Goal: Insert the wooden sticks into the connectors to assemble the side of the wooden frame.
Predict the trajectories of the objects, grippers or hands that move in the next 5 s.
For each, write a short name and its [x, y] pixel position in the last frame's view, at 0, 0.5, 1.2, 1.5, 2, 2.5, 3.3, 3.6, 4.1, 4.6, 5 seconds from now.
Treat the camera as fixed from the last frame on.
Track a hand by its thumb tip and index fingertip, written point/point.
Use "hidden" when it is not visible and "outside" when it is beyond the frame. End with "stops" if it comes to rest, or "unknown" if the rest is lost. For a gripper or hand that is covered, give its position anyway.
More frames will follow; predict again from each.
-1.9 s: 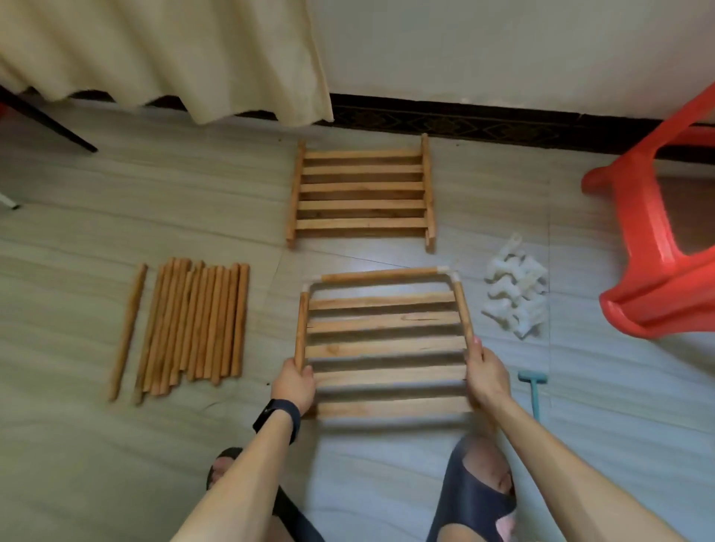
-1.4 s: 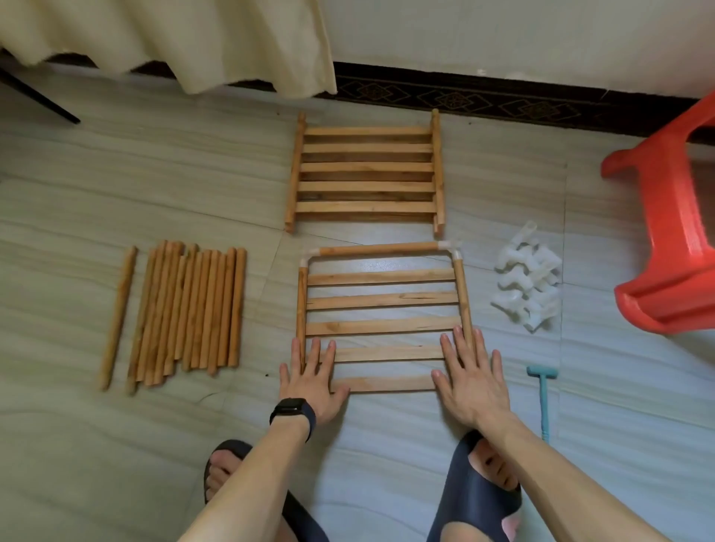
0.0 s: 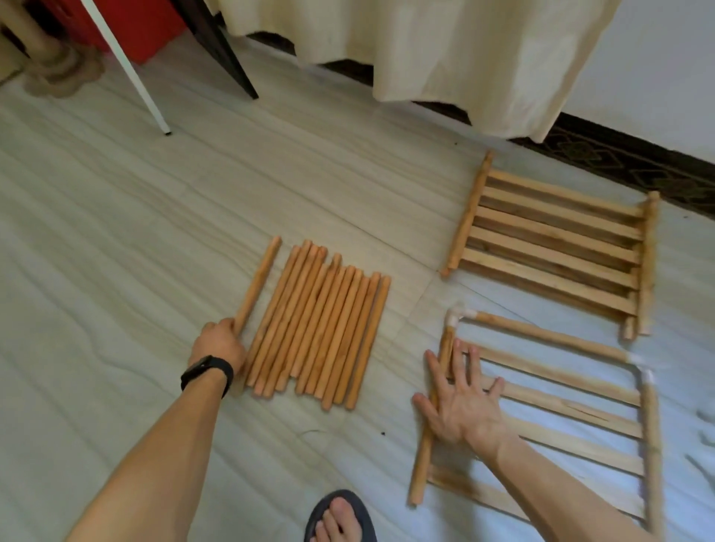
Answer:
round wooden stick: [244, 313] [528, 293] [714, 447] outside hidden hidden hidden hidden hidden hidden hidden
white plastic corner connector: [703, 472] [706, 472] [712, 472] outside hidden outside outside outside outside outside outside
left hand: [231, 333]/[232, 326] [460, 312]/[466, 311] [625, 465]/[631, 451] [677, 398]/[668, 376] outside outside outside outside outside outside unknown
right hand: [415, 389]/[430, 349] [604, 391]/[614, 353] outside outside unknown

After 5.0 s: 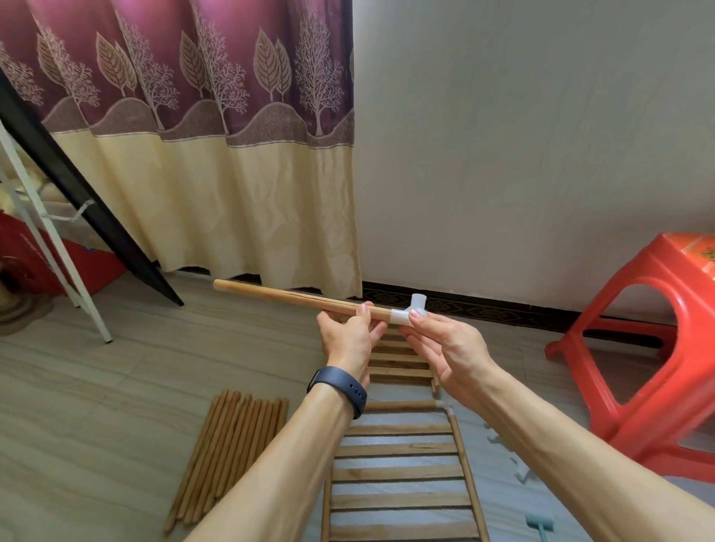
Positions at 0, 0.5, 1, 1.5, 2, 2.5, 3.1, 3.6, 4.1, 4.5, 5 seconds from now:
round wooden stick: [309, 301] [365, 331] [403, 419] [393, 414] [376, 385] [377, 425] [386, 427] [371, 369] [338, 368] [343, 387] [348, 396]
white plastic corner connector: [410, 312] [444, 383] [461, 484] [445, 482] [415, 471] [409, 513] [414, 513] [396, 463] [352, 481] [323, 506] [277, 486]
white plastic corner connector: [500, 434] [500, 434] [500, 434] [500, 434] [500, 434] [500, 434] [488, 449] [453, 366] [415, 297] [404, 339] [433, 320]
left hand: [362, 306]/[342, 304] [373, 328]/[370, 328] [408, 419]/[405, 419] [399, 414]/[397, 414] [382, 385]/[379, 382] [388, 426]/[372, 407] [393, 427]/[381, 411] [383, 370]/[368, 348] [346, 370]/[348, 349] [351, 390]/[359, 367] [362, 380]/[371, 382]
right hand: [411, 312]/[410, 314] [482, 387]/[478, 394] [517, 462]/[526, 452] [504, 441]/[500, 423] [480, 460]/[481, 450] [503, 450]/[516, 437] [489, 445]/[501, 445] [456, 368]/[457, 360] [417, 297]/[408, 277] [389, 324]/[402, 316] [433, 304]/[431, 307]

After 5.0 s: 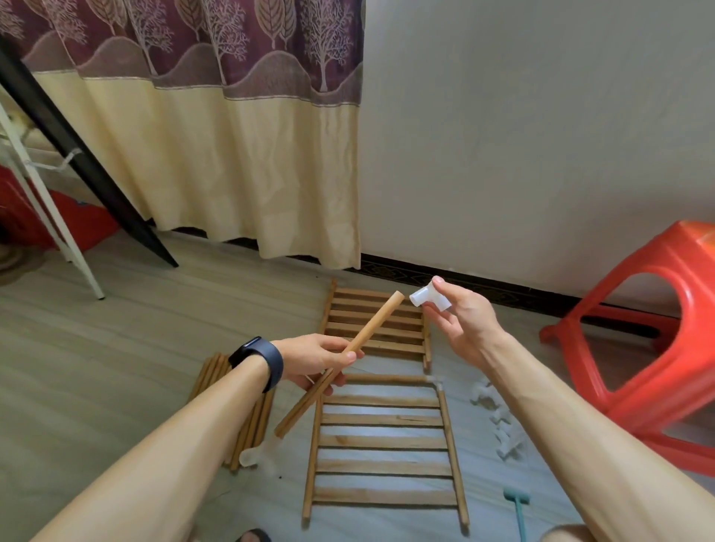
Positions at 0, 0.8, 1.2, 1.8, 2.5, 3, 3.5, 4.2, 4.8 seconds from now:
round wooden stick: [337, 368] [336, 374] [335, 343] [313, 295] [344, 296] [369, 343] [394, 532] [384, 541] [390, 530]
white plastic corner connector: [260, 451] [256, 457] [337, 448] [406, 306] [436, 296] [453, 343] [472, 533] [462, 538] [466, 527]
white plastic corner connector: [430, 296] [412, 303] [341, 241] [211, 271] [248, 282] [281, 331] [316, 518] [305, 531] [314, 516]
left hand: [353, 353]/[362, 355] [358, 355]/[367, 354] [342, 318]/[341, 310] [299, 286]/[305, 290] [244, 281]/[256, 285] [279, 328]/[283, 328] [305, 515]/[315, 521] [302, 513]/[297, 514] [321, 519]/[310, 502]
right hand: [432, 280]/[430, 283] [407, 288]/[408, 294] [422, 277]/[425, 288] [401, 315]/[406, 304] [440, 292]/[437, 291] [454, 338]/[460, 340] [483, 541]/outside [464, 534]/[462, 541] [467, 532]/[473, 521]

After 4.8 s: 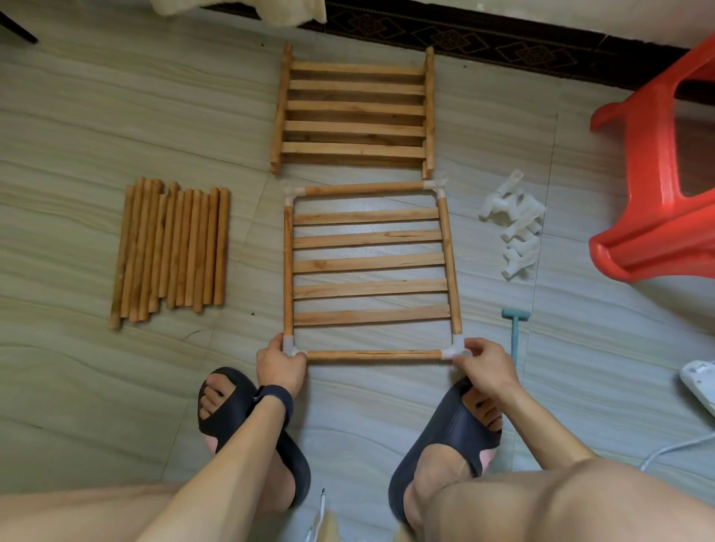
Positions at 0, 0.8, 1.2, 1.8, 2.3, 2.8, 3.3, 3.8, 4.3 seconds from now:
slatted wooden panel with corner connectors: [369, 264] [369, 262] [369, 259] [369, 259] [377, 238] [371, 228] [360, 253] [364, 268] [364, 273]
round wooden stick: [374, 355] [378, 351] [378, 349] [376, 347] [380, 278] [370, 248] [367, 326] [370, 352] [367, 356]
left hand: [301, 351]/[289, 335] [308, 351]/[291, 337] [312, 349]/[281, 326] [306, 343]/[323, 293] [290, 283]/[313, 260] [267, 254]/[273, 250] [282, 327]/[288, 294] [300, 349]/[304, 314] [286, 357]/[300, 318]
right hand: [457, 354]/[463, 342] [459, 345]/[460, 334] [454, 344]/[464, 326] [445, 333]/[434, 293] [466, 285]/[452, 271] [473, 255]/[462, 249] [448, 325]/[443, 296] [435, 333]/[432, 311] [446, 335]/[438, 316]

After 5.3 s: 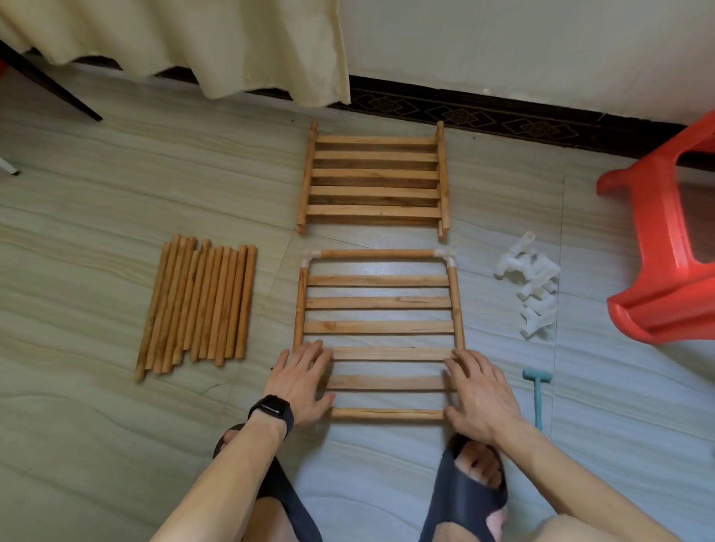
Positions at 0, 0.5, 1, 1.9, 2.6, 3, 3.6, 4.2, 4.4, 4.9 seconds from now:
round wooden stick: [246, 302] [246, 302] [246, 302] [247, 290] [302, 266] [329, 219] [299, 216] [274, 210] [270, 212] [267, 210]
left hand: [338, 389]/[331, 344] [353, 281]/[344, 235] [343, 284]/[341, 243] [251, 303]/[238, 297] [293, 284]/[289, 281] [330, 310]/[315, 275] stops
right hand: [443, 404]/[446, 354] [417, 280]/[430, 232] [415, 282]/[425, 242] [300, 329]/[309, 303] [294, 221]/[301, 235] [347, 138]/[337, 183] [305, 178]/[304, 196] [269, 178]/[270, 197] [255, 189]/[265, 209] [252, 180]/[257, 206]

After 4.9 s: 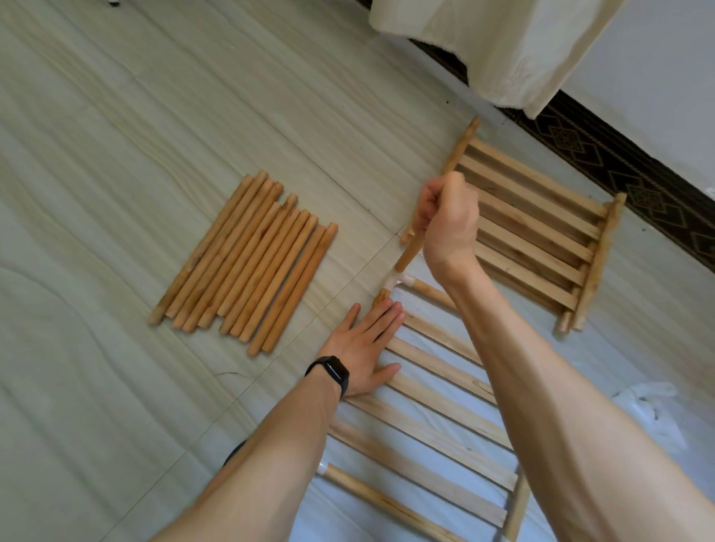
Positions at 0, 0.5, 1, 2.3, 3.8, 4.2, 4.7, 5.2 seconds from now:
round wooden stick: [299, 288] [299, 288] [307, 281] [617, 460] outside outside [707, 374] [706, 370]
left hand: [399, 361]/[400, 310] [402, 361]/[400, 309] [321, 307]/[315, 281] [513, 443]/[512, 386] [501, 459]/[506, 384] stops
right hand: [433, 185]/[426, 226] [428, 175]/[405, 222] [413, 414]/[438, 361] [674, 433]/[671, 448] outside outside outside [710, 331]/[643, 337]

